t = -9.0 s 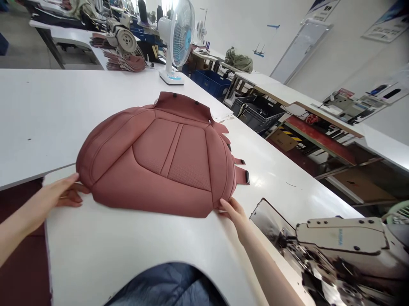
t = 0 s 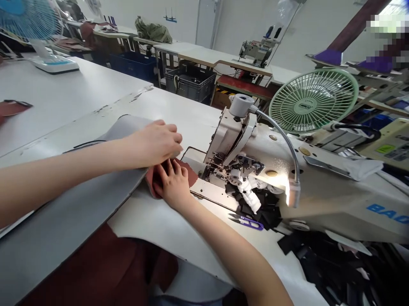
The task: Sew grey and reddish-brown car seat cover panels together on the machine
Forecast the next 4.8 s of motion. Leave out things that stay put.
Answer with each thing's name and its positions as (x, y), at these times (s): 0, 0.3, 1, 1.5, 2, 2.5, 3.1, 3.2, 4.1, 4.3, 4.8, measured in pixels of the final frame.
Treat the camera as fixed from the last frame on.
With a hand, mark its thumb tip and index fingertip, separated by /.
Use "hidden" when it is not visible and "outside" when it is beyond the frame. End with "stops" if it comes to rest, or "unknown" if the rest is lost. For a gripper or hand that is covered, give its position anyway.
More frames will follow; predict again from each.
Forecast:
long reddish-brown side panel with grey backing: (118, 263) (113, 258) (128, 264) (126, 257) (128, 258) (136, 259) (152, 252) (152, 253) (156, 261) stops
wide reddish-brown centre panel with grey backing: (64, 204) (72, 192) (87, 183) (89, 185) (90, 183) (108, 178) (118, 177) stops
left hand: (173, 152)/(172, 154) (162, 161)/(172, 159) (179, 179)/(177, 178) (174, 184)/(176, 185) (175, 186)/(183, 178) (191, 177)/(192, 176) (197, 180)/(199, 182) (197, 179)/(199, 181) (202, 179)/(201, 182) (203, 178)/(200, 183) (202, 180)/(199, 185)
right hand: (154, 182)/(158, 164) (153, 182)/(156, 163) (167, 190)/(171, 179) (187, 175)/(185, 172) (187, 184)/(183, 179) (193, 189)/(190, 182) (194, 192)/(192, 188) (194, 193)/(192, 189) (199, 193)/(196, 190) stops

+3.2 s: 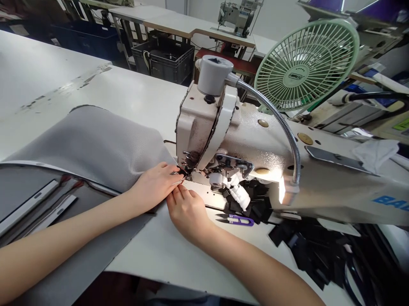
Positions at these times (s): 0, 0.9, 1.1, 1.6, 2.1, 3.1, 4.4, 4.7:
long reddish-brown side panel with grey backing: (118, 291) (125, 298) (123, 299) (123, 299) outside outside hidden hidden
wide reddish-brown centre panel with grey backing: (67, 196) (72, 202) (74, 199) (69, 200) (62, 207) (55, 202) (66, 227) (72, 220)
left hand: (176, 180)/(179, 181) (181, 179)/(182, 182) (182, 177)/(181, 183) (181, 180)/(180, 186) (165, 202)/(184, 179) (152, 182)/(166, 174) (181, 192)/(179, 193) (182, 187)/(179, 189)
right hand: (173, 197)/(171, 192) (179, 196)/(176, 192) (180, 195)/(177, 191) (177, 197)/(175, 194) (180, 192)/(177, 191) (150, 216)/(151, 214) unknown

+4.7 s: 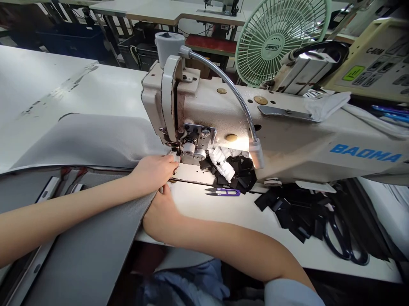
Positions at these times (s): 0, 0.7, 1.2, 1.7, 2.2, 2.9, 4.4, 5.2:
long reddish-brown side panel with grey backing: hidden (150, 256) (149, 255) (149, 254) (162, 209) (175, 168) hidden (171, 179)
wide reddish-brown centre panel with grey backing: (77, 196) (82, 193) (82, 194) (84, 194) (85, 202) (82, 206) (87, 199) (92, 191)
left hand: (172, 167)/(171, 170) (174, 164)/(173, 169) (175, 165)/(172, 169) (156, 146)/(150, 144) (156, 138)/(158, 141) (164, 188)/(162, 175) (169, 170)/(169, 171) (172, 164)/(170, 166)

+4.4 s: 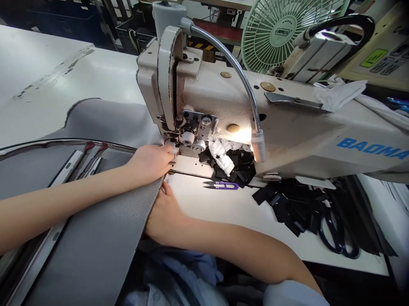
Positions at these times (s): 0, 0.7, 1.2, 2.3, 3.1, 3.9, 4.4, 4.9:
long reddish-brown side panel with grey backing: hidden (169, 171) (167, 176) (149, 227) (151, 222) (156, 219) (175, 167) hidden
wide reddish-brown centre panel with grey backing: (83, 187) (88, 180) hidden (85, 187) (89, 183) (93, 186) (97, 187) (95, 194)
right hand: (142, 206)/(145, 215) (151, 203)/(155, 207) (143, 210)/(146, 213) (146, 226)/(150, 211) (149, 218)/(154, 203) (153, 216)/(157, 202) (154, 204)/(158, 197) (154, 216)/(156, 217)

